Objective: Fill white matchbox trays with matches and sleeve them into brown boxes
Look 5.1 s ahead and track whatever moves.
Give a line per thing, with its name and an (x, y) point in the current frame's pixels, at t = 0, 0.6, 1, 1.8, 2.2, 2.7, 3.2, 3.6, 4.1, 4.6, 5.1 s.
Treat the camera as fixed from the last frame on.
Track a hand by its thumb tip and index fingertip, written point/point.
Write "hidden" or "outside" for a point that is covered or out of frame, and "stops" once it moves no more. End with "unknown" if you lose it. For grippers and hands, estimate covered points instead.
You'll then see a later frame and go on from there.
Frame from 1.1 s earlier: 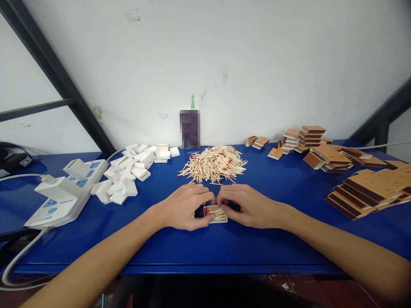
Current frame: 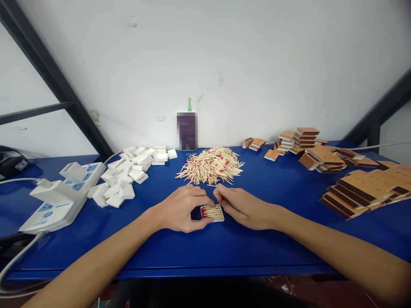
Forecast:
white matchbox tray filled with matches: (213, 213) (214, 211) (214, 210) (213, 202) (202, 190) (207, 195) stops
brown matchbox sleeve: (272, 155) (272, 155) (265, 155) (256, 156) (223, 194) stops
left hand: (211, 219)/(212, 211) (213, 217)/(210, 209) (212, 218)/(219, 203) (210, 208)/(218, 196) (199, 196)/(201, 188) (203, 202)/(208, 192) (206, 197)/(211, 187) (207, 201)/(213, 191) (207, 204)/(213, 195) (207, 204)/(215, 194) (208, 203)/(217, 191)
right hand: (221, 203)/(224, 206) (219, 206)/(220, 207) (259, 153)/(258, 150) (253, 159)/(255, 154) (228, 206)/(214, 189) (230, 205)/(218, 192) (228, 204)/(220, 195) (227, 202)/(218, 192) (229, 203)/(220, 193) (229, 205)/(218, 193) (226, 204)/(216, 192)

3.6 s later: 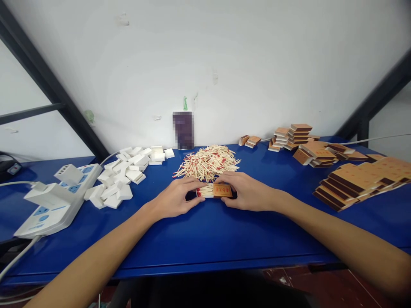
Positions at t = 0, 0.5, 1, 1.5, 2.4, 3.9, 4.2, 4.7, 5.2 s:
brown matchbox sleeve: (223, 190) (224, 191) (223, 193) (221, 192) (216, 192) (222, 204) (299, 211) (310, 199) (312, 198)
left hand: (204, 198)/(210, 188) (204, 201)/(210, 192) (204, 202)/(212, 192) (206, 200)/(214, 189) (204, 193)/(191, 201) (207, 200)/(200, 207) stops
right hand: (225, 199)/(216, 189) (227, 200)/(217, 190) (226, 202)/(215, 191) (223, 201)/(213, 190) (220, 201)/(209, 189) (224, 211)/(217, 199) (305, 218)/(295, 202) (317, 205)/(315, 198) (349, 127)/(346, 132)

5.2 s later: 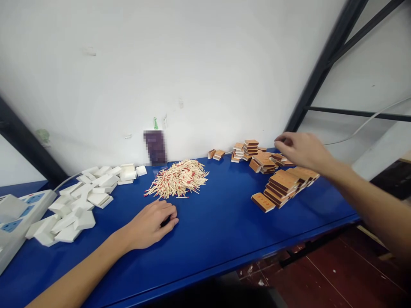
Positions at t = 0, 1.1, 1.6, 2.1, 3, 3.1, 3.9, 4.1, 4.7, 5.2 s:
pile of brown matchbox sleeves: (261, 158) (260, 159) (252, 162) (237, 166) (229, 168) stops
brown matchbox sleeve: hidden hidden hidden hidden (203, 171) (204, 172) (193, 192) (201, 204) (197, 202) (197, 202)
left hand: (178, 219)/(171, 225) (175, 218)/(171, 226) (175, 218)/(171, 225) (176, 219)/(171, 226) (139, 184)/(141, 179) (132, 183)/(135, 174) (162, 210)/(174, 203) (183, 234)/(195, 228) (168, 211)/(169, 213) (176, 220)/(175, 223)
right hand: (276, 146)/(276, 149) (264, 142)/(277, 147) (251, 147)/(257, 151) (238, 151)/(240, 154) (211, 172)/(203, 163) (213, 178)/(201, 164) (201, 200)/(198, 189) (205, 209)/(206, 198) (194, 186)/(198, 188) (191, 187)/(195, 187)

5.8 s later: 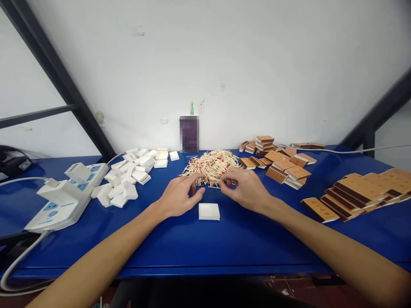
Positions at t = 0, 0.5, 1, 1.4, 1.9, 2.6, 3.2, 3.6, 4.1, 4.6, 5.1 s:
empty white matchbox tray: (209, 211) (209, 211) (212, 219) stops
small bunch of red-tipped matches: (213, 184) (211, 195) (214, 198) (213, 197) (213, 197) (213, 196) (212, 196) (213, 195) (212, 193) (212, 197) (213, 197)
left hand: (202, 190)/(206, 179) (200, 197)/(202, 193) (208, 216)/(203, 213) (204, 204)/(205, 201) (203, 199)/(205, 202) (204, 197)/(204, 200) (204, 194)/(203, 198) (206, 193)/(204, 198) (208, 193)/(206, 195) (208, 195)/(205, 196) (207, 197)/(205, 199)
right hand: (221, 183)/(221, 187) (221, 197)/(223, 201) (226, 196)/(229, 196) (222, 200)/(224, 202) (224, 193)/(224, 197) (225, 197)/(226, 201) (224, 201)/(224, 205) (222, 192)/(222, 192) (218, 192)/(220, 197) (217, 195)/(221, 202) (218, 195)/(220, 200)

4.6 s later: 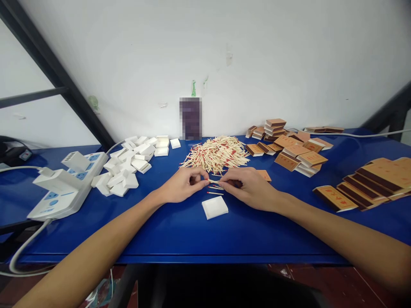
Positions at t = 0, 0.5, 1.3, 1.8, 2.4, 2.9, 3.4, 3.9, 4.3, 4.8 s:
left hand: (210, 183)/(207, 184) (209, 185)/(207, 187) (213, 212)/(211, 197) (204, 190)/(207, 189) (205, 193)/(210, 190) (206, 194)/(208, 191) (203, 183)/(207, 180) (204, 185)/(211, 184) (205, 185)/(211, 185) (201, 187)/(214, 188)
right hand: (220, 183)/(224, 190) (221, 183)/(223, 188) (231, 187)/(235, 191) (229, 187)/(230, 190) (224, 186)/(226, 190) (220, 187)/(224, 191) (225, 184)/(219, 184) (228, 180)/(227, 183) (229, 182)/(224, 183) (232, 183)/(226, 183)

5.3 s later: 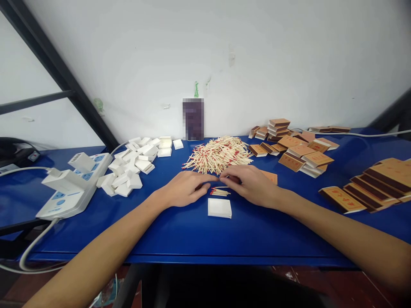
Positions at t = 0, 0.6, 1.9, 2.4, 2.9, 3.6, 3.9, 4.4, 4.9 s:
left hand: (209, 186)/(221, 182) (206, 188)/(219, 188) (221, 181)/(217, 184) (212, 171)/(215, 172) (215, 180)/(223, 180) (216, 187)/(220, 188) (219, 190)/(222, 188) (221, 193)/(221, 189) (219, 192)/(218, 189)
right hand: (223, 178)/(223, 181) (232, 176)/(232, 176) (218, 176)/(218, 178) (222, 173)/(222, 175) (231, 186)/(232, 191) (225, 190)/(226, 184) (221, 194)/(226, 190) (221, 191)/(222, 190) (222, 188)/(224, 190)

